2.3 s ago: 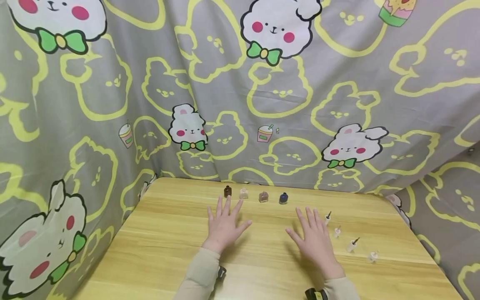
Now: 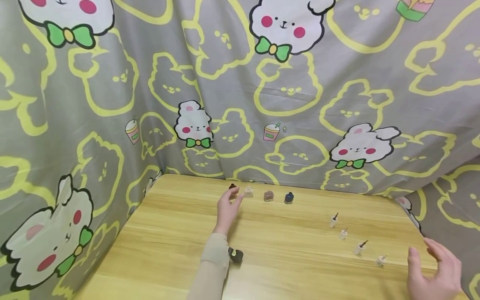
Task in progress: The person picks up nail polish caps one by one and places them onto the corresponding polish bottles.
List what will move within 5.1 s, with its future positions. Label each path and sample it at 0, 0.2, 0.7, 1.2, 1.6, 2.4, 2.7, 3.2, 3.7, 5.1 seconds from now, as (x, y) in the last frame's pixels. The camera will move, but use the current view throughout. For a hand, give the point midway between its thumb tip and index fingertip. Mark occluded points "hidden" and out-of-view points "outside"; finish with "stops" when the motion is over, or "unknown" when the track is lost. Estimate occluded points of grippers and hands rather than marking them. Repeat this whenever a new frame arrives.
left hand: (241, 192) (241, 193) (243, 193) (245, 191) (247, 191) (249, 193) (252, 194) (253, 193) (253, 196) (254, 202)
right hand: (427, 244) (439, 250) (422, 253) (399, 259) (391, 260) (388, 261) (387, 261) (386, 263) (384, 263) (381, 261)

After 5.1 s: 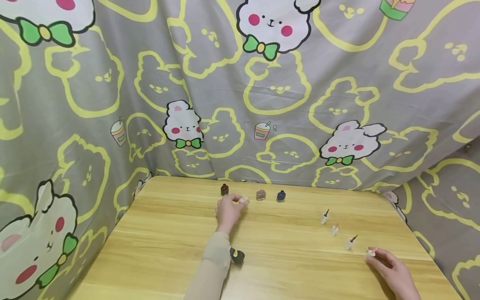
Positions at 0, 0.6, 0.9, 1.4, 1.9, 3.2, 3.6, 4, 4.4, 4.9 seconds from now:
pale beige nail polish bottle: (245, 201) (248, 204) (250, 204) (252, 205) (254, 206) (263, 210) (264, 211) (264, 212) (268, 214) (269, 215)
white cap with pale brush: (371, 254) (371, 254) (372, 254) (375, 253) (369, 249) (323, 231) (314, 225) (309, 221) (302, 218) (298, 215)
left hand: (246, 201) (250, 205) (252, 206) (254, 205) (257, 207) (265, 212) (266, 214) (267, 214) (270, 216) (272, 216)
right hand: (371, 255) (371, 255) (374, 255) (374, 255) (370, 251) (323, 234) (315, 228) (309, 223) (302, 221) (298, 216)

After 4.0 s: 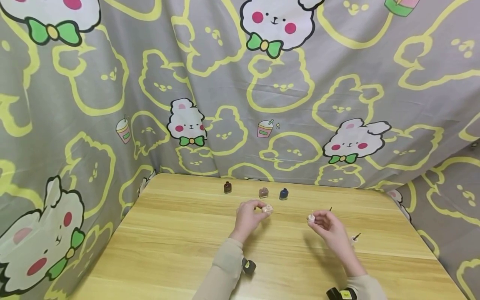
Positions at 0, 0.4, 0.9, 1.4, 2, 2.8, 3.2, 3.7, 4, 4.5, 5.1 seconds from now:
pale beige nail polish bottle: (267, 209) (271, 212) (272, 212) (274, 214) (276, 215) (278, 218) (279, 219) (280, 221) (282, 221) (284, 224) (285, 227)
white cap with pale brush: (311, 219) (305, 216) (301, 213) (301, 214) (301, 215) (298, 216) (297, 217) (296, 219) (295, 220) (294, 222) (294, 225)
left hand: (270, 211) (273, 213) (275, 214) (277, 216) (280, 217) (282, 220) (283, 222) (284, 224) (285, 225) (288, 227) (290, 230)
right hand: (312, 221) (305, 219) (301, 214) (301, 215) (299, 215) (297, 217) (296, 218) (296, 220) (295, 222) (293, 225) (293, 228)

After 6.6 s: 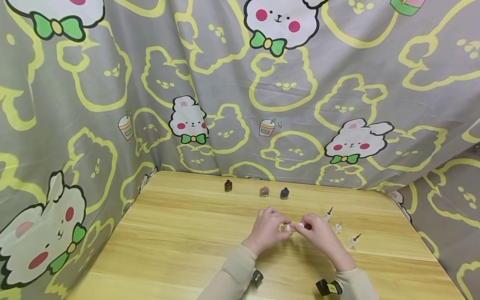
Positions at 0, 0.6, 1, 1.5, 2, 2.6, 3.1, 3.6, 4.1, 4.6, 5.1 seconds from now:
right hand: (298, 230) (299, 223) (299, 224) (300, 226) (297, 219) (296, 219) (297, 222) (296, 218) (298, 215) (296, 219) (299, 223)

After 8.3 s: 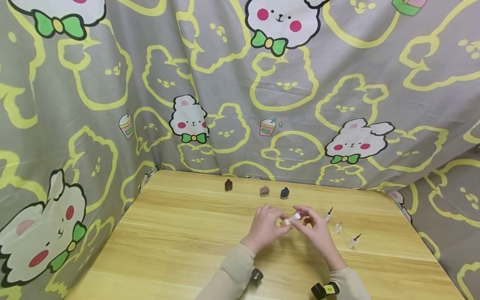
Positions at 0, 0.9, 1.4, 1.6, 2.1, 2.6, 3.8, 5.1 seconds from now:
pale beige nail polish bottle: (287, 222) (288, 222) (289, 224) (289, 224) (280, 216) (263, 203) (232, 191) (205, 194)
white cap with pale brush: (295, 217) (297, 219) (298, 220) (298, 220) (288, 213) (269, 200) (235, 186) (206, 189)
left hand: (292, 225) (292, 226) (294, 227) (294, 227) (285, 219) (267, 205) (235, 192) (207, 194)
right hand: (295, 216) (298, 220) (299, 222) (299, 222) (298, 216) (298, 216) (307, 225) (365, 228)

